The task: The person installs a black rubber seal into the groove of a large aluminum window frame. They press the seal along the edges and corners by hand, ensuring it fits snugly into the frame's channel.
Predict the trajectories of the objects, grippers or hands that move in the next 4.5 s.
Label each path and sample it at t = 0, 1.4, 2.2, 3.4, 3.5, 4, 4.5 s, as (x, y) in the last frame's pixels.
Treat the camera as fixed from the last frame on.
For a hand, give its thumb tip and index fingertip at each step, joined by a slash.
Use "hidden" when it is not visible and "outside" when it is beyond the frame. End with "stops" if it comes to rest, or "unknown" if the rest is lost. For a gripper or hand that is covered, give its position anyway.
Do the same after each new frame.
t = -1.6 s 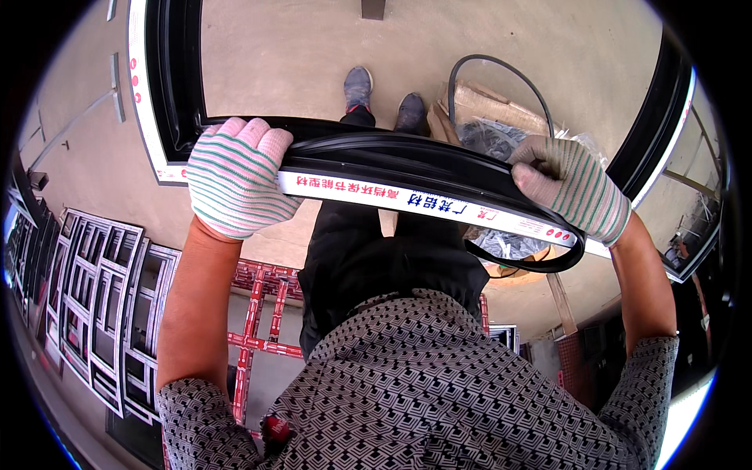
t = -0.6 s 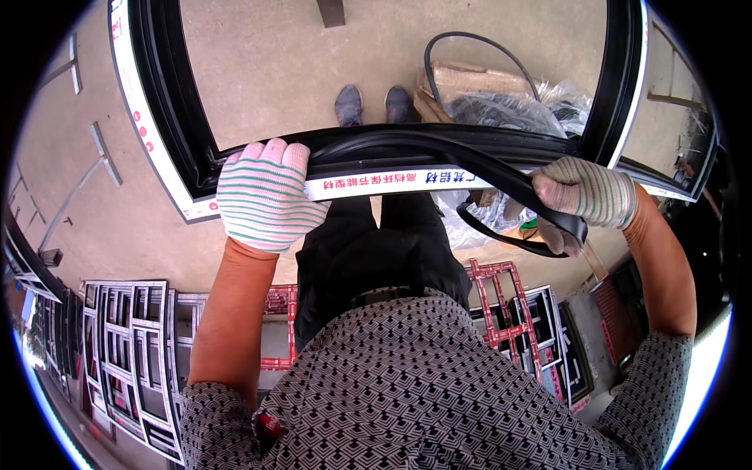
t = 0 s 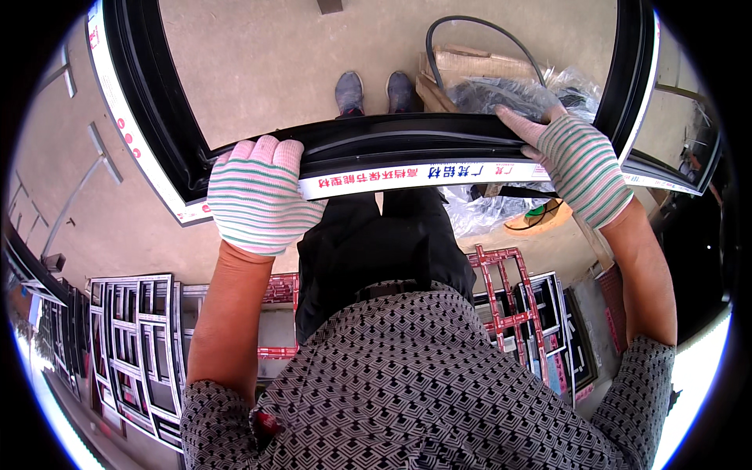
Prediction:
black rubber seal strip: (429, 137) (420, 147) (427, 149) (441, 141) (443, 141) (451, 142) (441, 145)
left hand: (312, 184)/(297, 144) (303, 188)/(298, 140) (299, 189)/(294, 138) (346, 191)/(337, 135) (365, 186)/(354, 137) (386, 178)/(373, 150) (391, 181)/(383, 148)
right hand: (505, 126)/(532, 118) (526, 130)/(519, 99) (524, 140)/(507, 106) (513, 138)/(497, 109) (509, 138)/(498, 110) (495, 170)/(494, 112) (474, 174)/(479, 112)

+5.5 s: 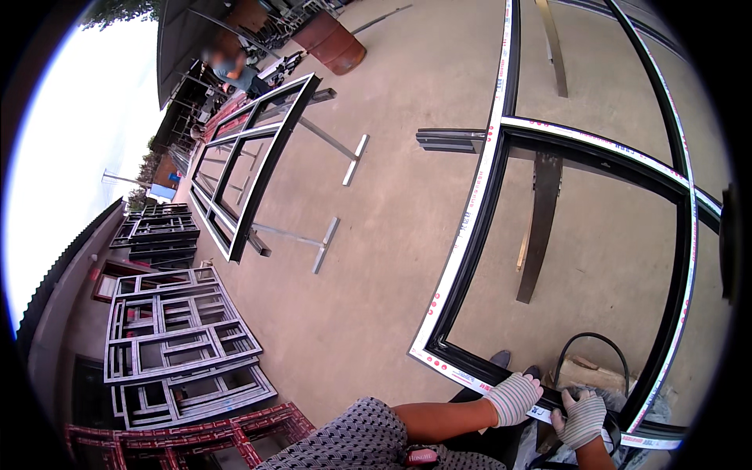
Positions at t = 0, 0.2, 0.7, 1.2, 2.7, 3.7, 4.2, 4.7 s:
black rubber seal strip: (550, 401) (550, 400) (539, 394) (540, 392) (530, 387) (521, 385) (520, 384) (530, 389)
left hand: (527, 413)/(530, 398) (524, 411)/(527, 395) (499, 398)/(500, 380) (502, 398)/(505, 383) (480, 385)/(479, 367) (460, 375)/(457, 359) (461, 374)/(459, 362) (478, 386)/(480, 369)

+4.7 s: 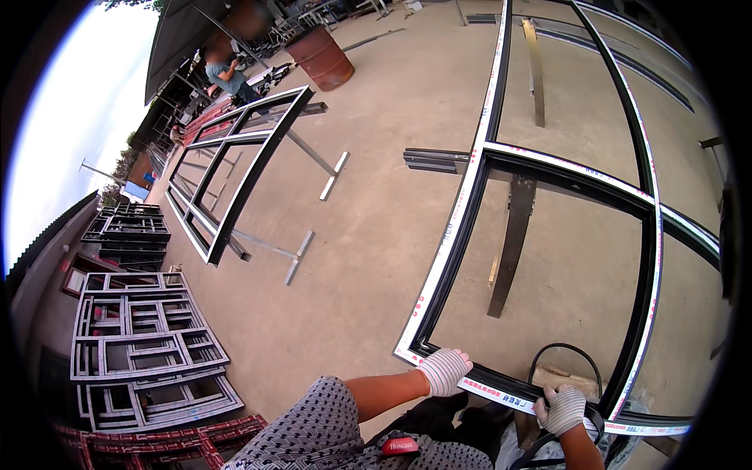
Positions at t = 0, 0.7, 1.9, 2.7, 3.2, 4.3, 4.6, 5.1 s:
black rubber seal strip: (511, 387) (586, 414) (581, 411) (590, 389) (593, 397) (603, 416) (607, 420) (611, 415)
left hand: (461, 386)/(461, 370) (506, 401)/(508, 384) (498, 396)/(511, 380) (503, 400)/(511, 381) (501, 408)/(515, 385) (567, 426)/(580, 403) (594, 424)/(598, 411) (598, 419)/(601, 409)
right hand: (538, 404)/(550, 393) (528, 396)/(543, 394) (597, 448)/(585, 450) (637, 405)/(636, 394) (640, 405)/(635, 393) (629, 416)/(627, 410) stops

